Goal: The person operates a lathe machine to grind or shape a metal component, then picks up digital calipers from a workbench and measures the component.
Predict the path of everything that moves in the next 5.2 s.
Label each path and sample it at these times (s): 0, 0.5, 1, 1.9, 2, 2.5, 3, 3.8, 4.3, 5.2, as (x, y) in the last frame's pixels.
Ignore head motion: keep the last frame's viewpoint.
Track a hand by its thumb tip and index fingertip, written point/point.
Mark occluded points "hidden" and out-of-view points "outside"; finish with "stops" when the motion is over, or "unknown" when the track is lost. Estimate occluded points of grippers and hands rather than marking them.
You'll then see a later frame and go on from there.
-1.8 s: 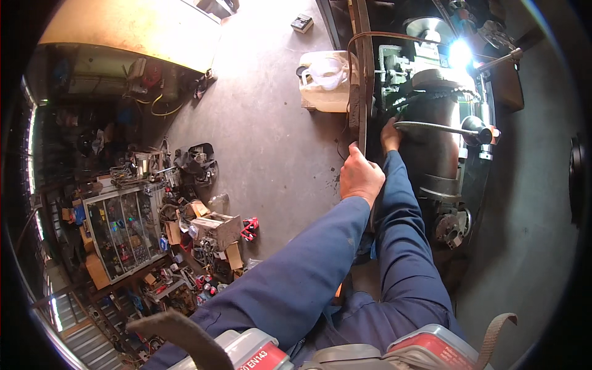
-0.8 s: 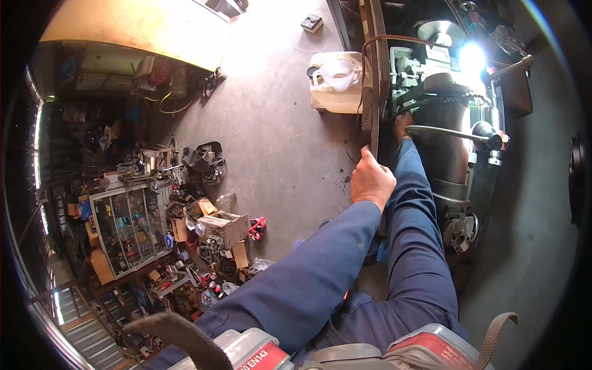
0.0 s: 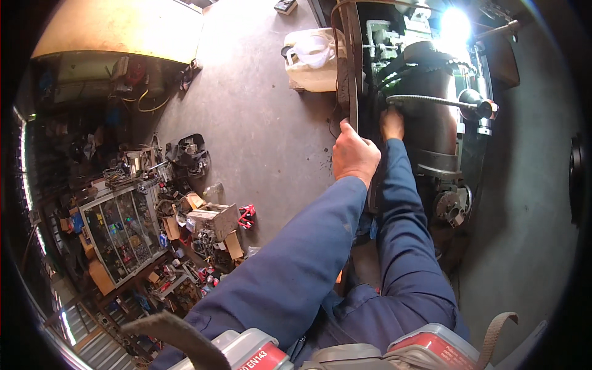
right hand: (386, 111)/(389, 110) (387, 148)/(390, 144) (385, 199)/(390, 190) (389, 199)/(396, 191) (389, 210)/(395, 200) (388, 165)/(394, 155) (387, 191)/(391, 182) (376, 209)/(384, 200) (392, 206)/(398, 196) (389, 190)/(395, 182)

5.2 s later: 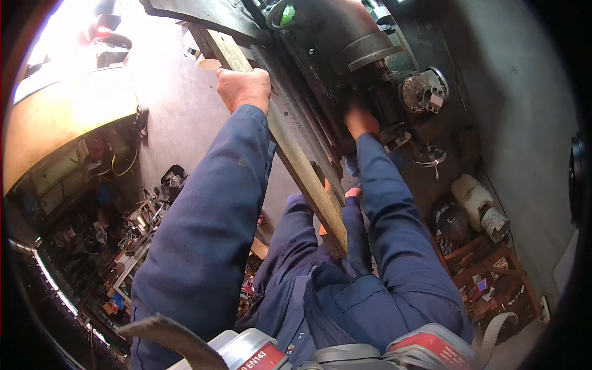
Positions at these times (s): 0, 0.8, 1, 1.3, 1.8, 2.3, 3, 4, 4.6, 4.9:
left hand: (252, 74)/(232, 75) (250, 74)/(231, 76) (251, 75)/(232, 77) (254, 74)/(235, 76) (254, 75)/(234, 76) (254, 73)/(234, 76) (255, 74)/(234, 75) (257, 73)/(237, 75) (236, 78)/(218, 81) (235, 80)/(217, 83)
right hand: (351, 115)/(353, 103) (356, 85)/(369, 82) (358, 81)/(362, 83) (353, 83)/(358, 84) (353, 95)/(360, 93) (355, 109)/(357, 97) (365, 122)/(366, 109) (389, 141)/(390, 126) (407, 61)/(410, 58) (414, 56)/(416, 54)

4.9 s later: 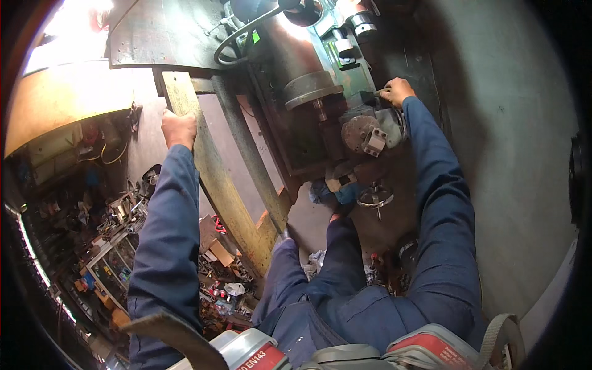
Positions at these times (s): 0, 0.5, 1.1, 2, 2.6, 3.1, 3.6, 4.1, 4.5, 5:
metal scraper with handle: (378, 93) (364, 82) (371, 69) (254, 145) (246, 56) hidden hidden hidden (262, 73) (282, 126)
left hand: (189, 110)/(177, 111) (187, 111)/(176, 111) (190, 110)/(178, 111) (202, 107)/(191, 104) (202, 108)/(192, 108) (205, 110)/(196, 105) (208, 108)/(198, 101) (199, 118)/(191, 110) (202, 109)/(192, 107) (199, 108)/(188, 105)
right hand: (379, 93)/(384, 90) (372, 82)/(375, 79) (373, 71)/(380, 69) (289, 152)/(293, 137) (259, 66)/(262, 57) (267, 69)/(275, 64) (277, 41)/(284, 38) (262, 57)/(267, 52) (275, 79)/(280, 76) (293, 131)/(298, 122)

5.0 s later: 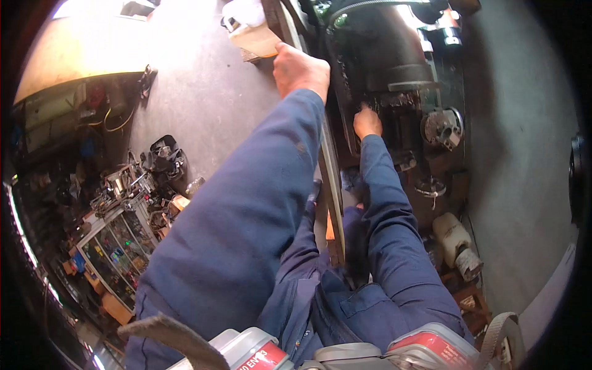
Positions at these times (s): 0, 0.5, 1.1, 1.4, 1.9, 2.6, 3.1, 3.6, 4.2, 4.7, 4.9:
metal scraper with handle: (364, 105) (379, 154) (377, 143) (375, 135) (369, 153) (383, 142) (391, 146) (390, 153) hidden hidden hidden
left hand: (308, 61)/(287, 55) (307, 58)/(290, 56) (307, 60)/(288, 56) (307, 60)/(287, 57) (307, 58)/(285, 53) (306, 58)/(284, 53) (309, 57)/(287, 48) (274, 61)/(282, 59) (363, 238)/(354, 226) (415, 224)/(409, 215) (433, 203)/(421, 195)
right hand: (361, 113)/(363, 105) (378, 162)/(381, 151) (376, 152)/(379, 141) (374, 144)/(377, 133) (366, 164)/(370, 151) (379, 152)/(382, 140) (385, 152)/(394, 142) (373, 277)/(374, 269) (443, 274)/(438, 268) (474, 253)/(469, 245) (484, 246)/(479, 241)

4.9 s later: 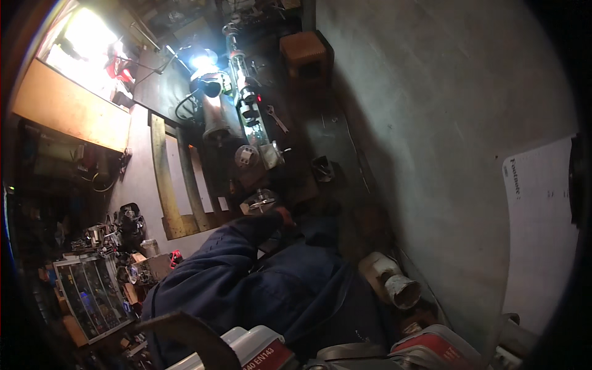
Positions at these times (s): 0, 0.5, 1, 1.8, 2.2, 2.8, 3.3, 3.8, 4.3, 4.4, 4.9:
left hand: (295, 225)/(285, 221) (333, 160)/(324, 160) (321, 132)/(312, 141) (262, 102)/(256, 106) (252, 109)/(247, 118) (264, 102)/(249, 110) (271, 96)/(253, 106) (251, 98)/(243, 105) (225, 87)/(223, 92) (224, 88)/(222, 93) (221, 79)/(219, 84)
right hand: (373, 251)/(375, 253) (405, 201)/(408, 208) (406, 126)/(408, 131) (375, 83)/(379, 89) (332, 33)/(337, 37) (272, 10)/(274, 13) (255, 32)/(257, 33) (240, 37)/(237, 37) (239, 29)/(238, 30) stops

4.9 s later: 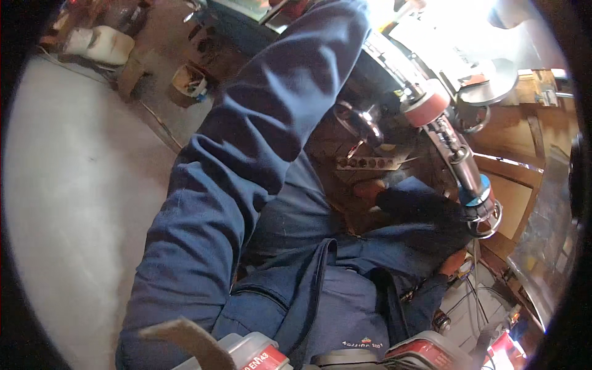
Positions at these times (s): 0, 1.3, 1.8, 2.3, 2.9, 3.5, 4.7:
left hand: outside outside outside outside outside (391, 0)/outside outside
right hand: (458, 247)/(462, 243) (461, 241)/(462, 237) (460, 242)/(463, 237) (461, 244)/(462, 240) (457, 241)/(460, 237) (449, 243)/(455, 242) (435, 210)/(441, 208)

